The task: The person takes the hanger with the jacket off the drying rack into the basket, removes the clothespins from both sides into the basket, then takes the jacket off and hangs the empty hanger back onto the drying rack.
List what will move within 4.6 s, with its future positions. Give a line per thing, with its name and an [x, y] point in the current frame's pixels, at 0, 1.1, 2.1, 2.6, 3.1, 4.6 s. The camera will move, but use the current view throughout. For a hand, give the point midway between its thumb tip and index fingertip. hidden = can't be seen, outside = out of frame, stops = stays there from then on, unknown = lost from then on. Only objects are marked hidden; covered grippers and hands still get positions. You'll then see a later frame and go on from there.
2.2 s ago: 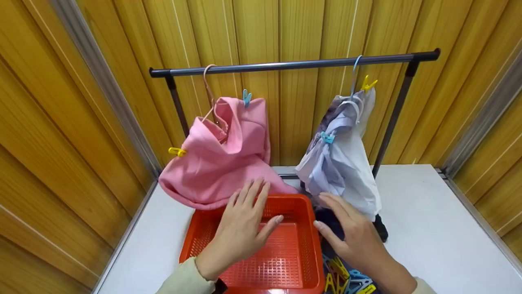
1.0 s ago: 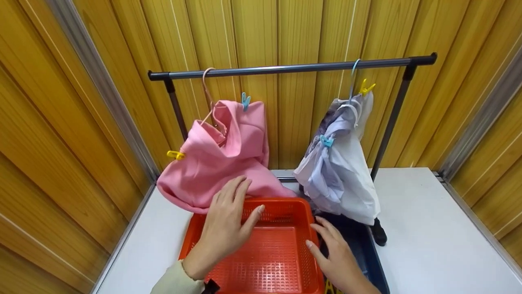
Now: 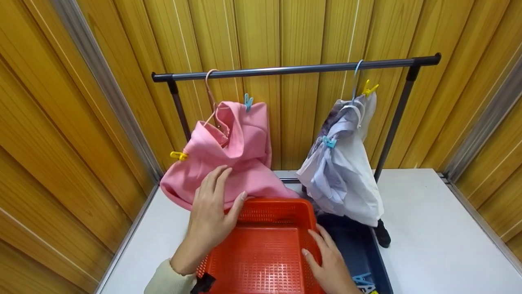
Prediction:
left hand: [243, 183] [203, 164] [181, 162] [181, 164] [185, 164] [192, 159]
right hand: [309, 242] [306, 249] [313, 253] stops

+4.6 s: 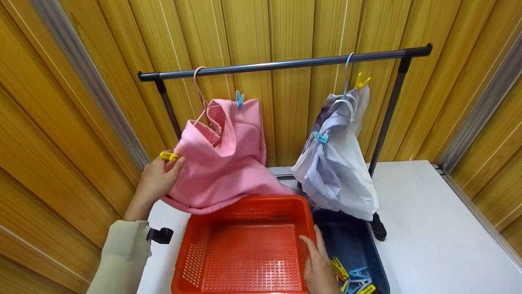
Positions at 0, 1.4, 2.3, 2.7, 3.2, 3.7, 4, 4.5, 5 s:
pink jacket: [220, 164] [220, 165] [215, 161] [213, 161] [212, 160] [213, 162] [213, 163] [213, 168] [214, 173]
pink hanger: [206, 108] [205, 109] [196, 107] [192, 106] [190, 105] [191, 109] [191, 112] [192, 117] [193, 125]
light blue clothespin: [240, 100] [239, 99] [233, 94] [229, 91] [227, 88] [228, 89] [228, 92] [229, 96] [230, 100]
yellow clothespin: [170, 156] [171, 158] [163, 158] [160, 158] [158, 159] [159, 163] [160, 167] [161, 175] [162, 184]
left hand: [183, 159] [182, 169] [172, 169] [169, 169] [168, 169] [169, 170] [169, 174] [169, 181] [172, 189]

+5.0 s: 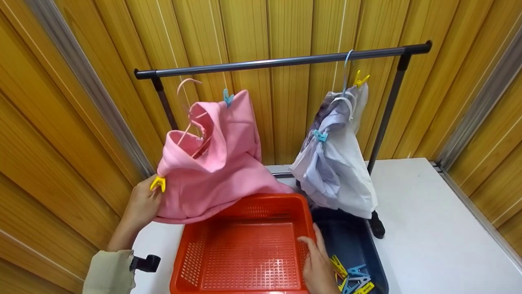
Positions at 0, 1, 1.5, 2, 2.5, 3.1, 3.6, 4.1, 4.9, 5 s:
pink jacket: [212, 172] [215, 180] [218, 184] [220, 187] [222, 190] [224, 193] [226, 195] stops
pink hanger: [190, 123] [192, 142] [195, 150] [199, 159] [202, 168] [203, 175] [208, 182] [213, 188] [226, 196] [229, 198]
light blue clothespin: [228, 98] [230, 111] [234, 117] [238, 123] [239, 129] [240, 137] [244, 144] [248, 150] [259, 160] [261, 161]
yellow clothespin: [159, 184] [160, 204] [163, 213] [167, 222] [170, 231] [173, 239] [178, 245] [183, 250] [196, 255] [197, 256]
left hand: [169, 188] [174, 205] [176, 211] [181, 219] [184, 225] [187, 232] [190, 236] [196, 243] [203, 247] [204, 248]

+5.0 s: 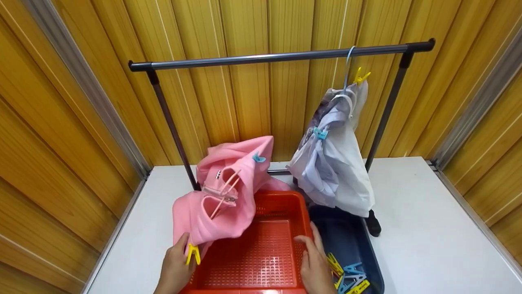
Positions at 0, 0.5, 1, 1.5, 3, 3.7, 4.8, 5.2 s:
pink hanger: [226, 195] [231, 197] [232, 199] [234, 201] [237, 203] stops
light blue clothespin: [259, 158] [263, 162] stops
right hand: [304, 249] [304, 245] [306, 229] [298, 219] [291, 204] [286, 196] [275, 180] [274, 176]

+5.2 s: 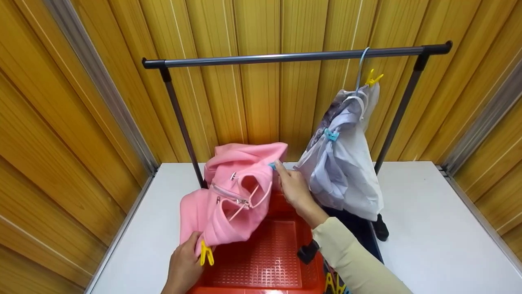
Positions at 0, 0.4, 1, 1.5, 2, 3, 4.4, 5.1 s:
light blue clothespin: [273, 165] [273, 167] [274, 167] [274, 166] [275, 168] [278, 171] [280, 176] [281, 180]
right hand: [283, 176] [282, 174] [284, 177] [284, 178] [285, 179] [289, 183] [291, 188] [293, 192]

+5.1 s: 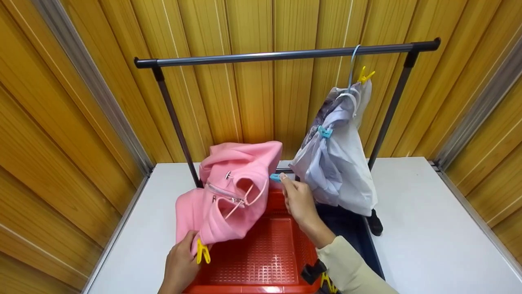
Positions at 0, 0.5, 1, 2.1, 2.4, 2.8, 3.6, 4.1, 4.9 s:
light blue clothespin: [276, 177] [279, 181] [282, 185] [294, 191] [298, 193] [303, 197] [312, 207] [316, 213] [324, 226]
right hand: [288, 189] [291, 192] [295, 196] [306, 202] [310, 203] [315, 206] [323, 215] [327, 221] [325, 234]

